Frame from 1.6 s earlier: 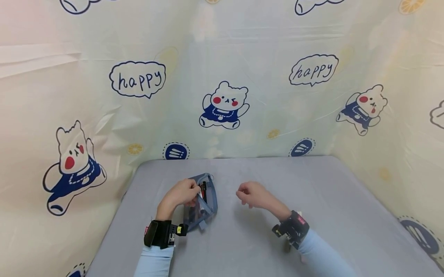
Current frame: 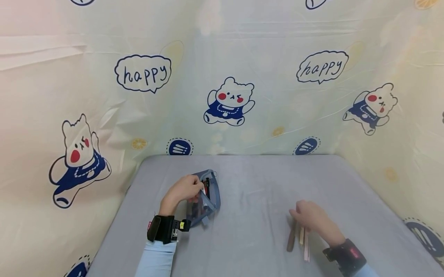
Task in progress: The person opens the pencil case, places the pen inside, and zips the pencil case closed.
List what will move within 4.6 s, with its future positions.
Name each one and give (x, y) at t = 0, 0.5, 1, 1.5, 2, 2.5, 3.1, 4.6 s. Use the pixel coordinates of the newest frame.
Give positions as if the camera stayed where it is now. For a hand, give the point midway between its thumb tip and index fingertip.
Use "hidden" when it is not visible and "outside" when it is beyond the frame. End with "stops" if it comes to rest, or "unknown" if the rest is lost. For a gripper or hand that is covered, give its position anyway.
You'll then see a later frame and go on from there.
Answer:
brown pen: (292, 234) (293, 233) (295, 231) (291, 213) (272, 202) (257, 194) (238, 188) hidden
right hand: (288, 216) (284, 222) (282, 217) (275, 202) (258, 193) (242, 187) (224, 182) (200, 184)

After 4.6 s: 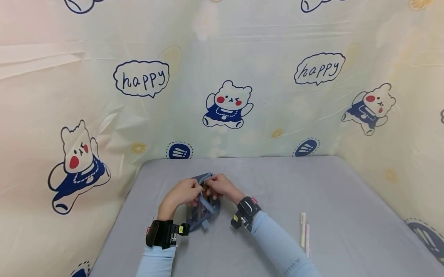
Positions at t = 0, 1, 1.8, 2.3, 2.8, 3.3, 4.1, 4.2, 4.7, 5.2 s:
cream pen: (303, 229) (303, 229) (303, 229) (303, 229) (303, 229) (299, 229) (298, 228) (298, 226) (296, 218) (284, 213)
right hand: (200, 187) (221, 189) (258, 196) (275, 196) (291, 205) (298, 216) (292, 213) (291, 212) (290, 205) (276, 199)

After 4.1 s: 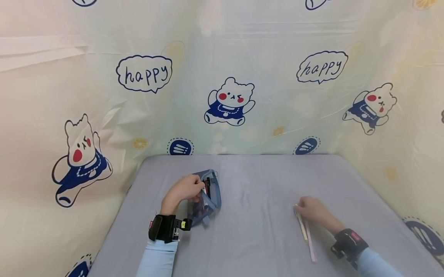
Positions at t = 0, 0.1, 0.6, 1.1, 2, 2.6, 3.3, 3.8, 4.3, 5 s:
cream pen: (301, 223) (301, 221) (299, 214) (287, 207) (260, 192) (243, 188) (221, 188) (213, 191) (207, 190) hidden
right hand: (292, 210) (291, 209) (291, 202) (277, 196) (247, 182) (231, 180) (208, 181) (203, 183) (200, 182) (207, 184)

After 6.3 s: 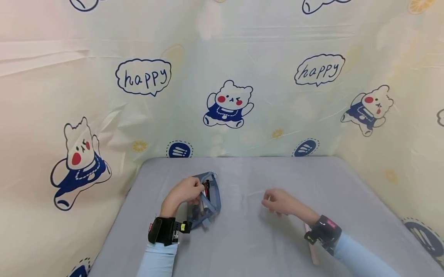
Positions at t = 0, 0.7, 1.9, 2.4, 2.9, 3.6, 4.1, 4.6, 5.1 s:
pink pen: (312, 245) (312, 245) (316, 245) (316, 240) (299, 221) (259, 199) (247, 193) (231, 189) (220, 190)
right hand: (257, 204) (288, 216) (301, 231) (298, 225) (279, 208) (239, 189) (228, 185) (215, 182) (207, 185)

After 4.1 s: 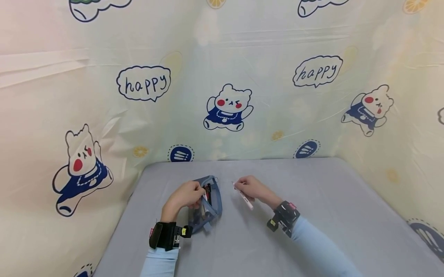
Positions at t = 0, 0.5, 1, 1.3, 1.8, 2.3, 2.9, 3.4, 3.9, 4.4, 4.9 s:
pink pen: (243, 195) (229, 192) (219, 194) (215, 196) hidden hidden hidden hidden hidden hidden hidden
left hand: (194, 194) (195, 194) (194, 194) (194, 194) (195, 194) (195, 194) (200, 197) (207, 199) (199, 178) (205, 178) (205, 180)
right hand: (228, 188) (216, 185) (208, 188) (206, 188) (199, 189) (207, 187) (213, 180) (214, 181) (214, 178) (213, 181) (214, 183)

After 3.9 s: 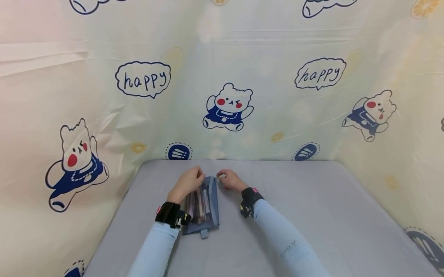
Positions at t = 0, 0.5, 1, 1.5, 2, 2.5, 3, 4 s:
left hand: (196, 177) (203, 178) (202, 179) (201, 179) (201, 180) (202, 180) (203, 181) (206, 171)
right hand: (211, 178) (210, 181) (212, 183) (212, 184) (214, 194) (217, 205) (218, 223) (236, 193)

